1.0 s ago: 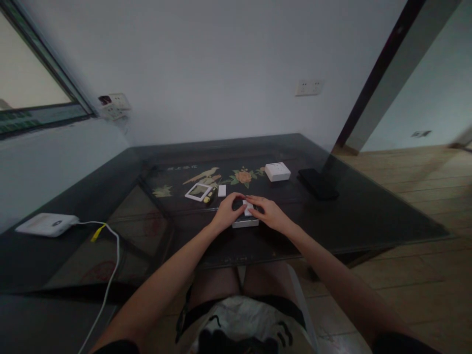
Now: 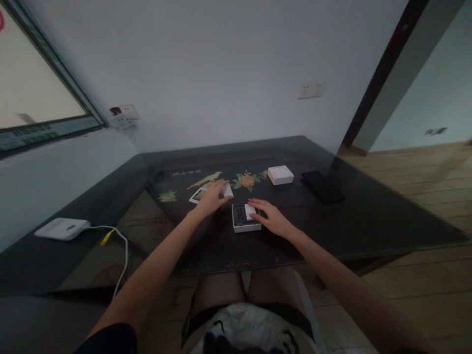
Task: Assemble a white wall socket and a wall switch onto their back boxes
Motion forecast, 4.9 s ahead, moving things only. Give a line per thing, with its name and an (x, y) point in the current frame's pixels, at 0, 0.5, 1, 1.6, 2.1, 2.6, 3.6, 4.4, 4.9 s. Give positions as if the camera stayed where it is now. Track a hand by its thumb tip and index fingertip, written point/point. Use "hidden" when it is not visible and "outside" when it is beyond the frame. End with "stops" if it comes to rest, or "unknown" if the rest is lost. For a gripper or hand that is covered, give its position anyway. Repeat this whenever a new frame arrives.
small white switch rocker: (228, 191) (241, 212) stops
left hand: (232, 196)/(230, 182) (246, 221)/(246, 201) (245, 219)/(246, 203) (244, 218)/(245, 203) (244, 217)/(246, 204) (243, 217)/(246, 204) (244, 216)/(247, 203) (197, 197)/(194, 188) (206, 203)/(195, 190)

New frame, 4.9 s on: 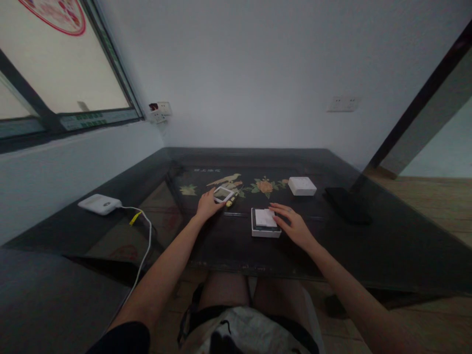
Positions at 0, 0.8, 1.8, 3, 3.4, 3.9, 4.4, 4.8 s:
white square switch frame: (223, 195) (252, 193) (263, 209) (267, 218) stops
left hand: (225, 202)/(215, 188) (246, 210)/(241, 180) (253, 199)/(257, 198) (260, 230)/(264, 206) stops
right hand: (274, 218)/(268, 210) (260, 189)/(259, 187) (273, 221)/(269, 194) (276, 232)/(269, 208) stops

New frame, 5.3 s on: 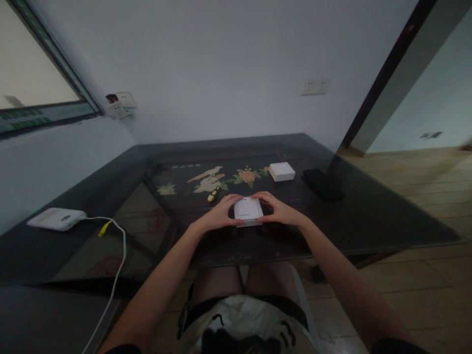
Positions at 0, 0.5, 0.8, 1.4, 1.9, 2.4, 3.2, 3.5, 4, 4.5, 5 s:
white wall switch body on back box: (249, 215) (249, 215) (249, 215) (249, 215) (249, 215) (249, 215) (249, 215) (247, 212) (248, 212) (276, 197) (294, 187)
white square switch frame: (248, 208) (248, 209) (248, 209) (248, 209) (248, 208) (248, 209) (248, 208) (247, 208) (248, 208) (275, 195) (293, 184)
left hand: (243, 223)/(245, 199) (244, 226)/(246, 199) (246, 212)/(246, 197) (246, 212)/(246, 197) (242, 216)/(243, 198) (243, 217)/(243, 198) (233, 210)/(233, 197) (244, 225)/(236, 205) (244, 226)/(239, 206) unknown
right hand: (258, 222)/(251, 200) (258, 223)/(250, 200) (258, 223)/(251, 200) (258, 222)/(251, 200) (258, 222)/(251, 200) (258, 223)/(251, 201) (265, 211)/(261, 201) (259, 216)/(257, 204) (261, 216)/(257, 203) (288, 197)/(281, 192) (305, 183)/(300, 184)

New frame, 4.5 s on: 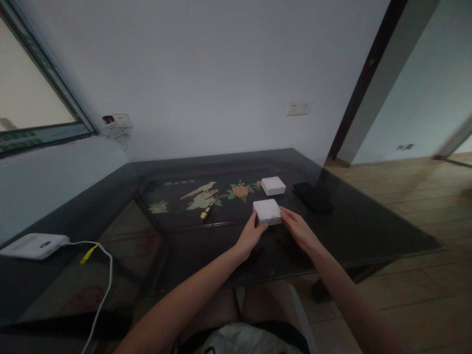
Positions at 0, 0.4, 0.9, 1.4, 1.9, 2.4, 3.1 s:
white wall switch body on back box: (268, 212) (284, 201) stops
white square switch frame: (267, 209) (283, 198) stops
yellow and black screwdriver: (206, 211) (206, 211) (206, 211) (206, 211) (210, 206) (262, 198) (266, 198)
right hand: (279, 211)/(273, 206) (295, 197)/(291, 197) (293, 196)/(289, 195) (293, 196)/(291, 194) (296, 196)/(297, 191) (298, 197)/(298, 191) (301, 194)/(300, 191)

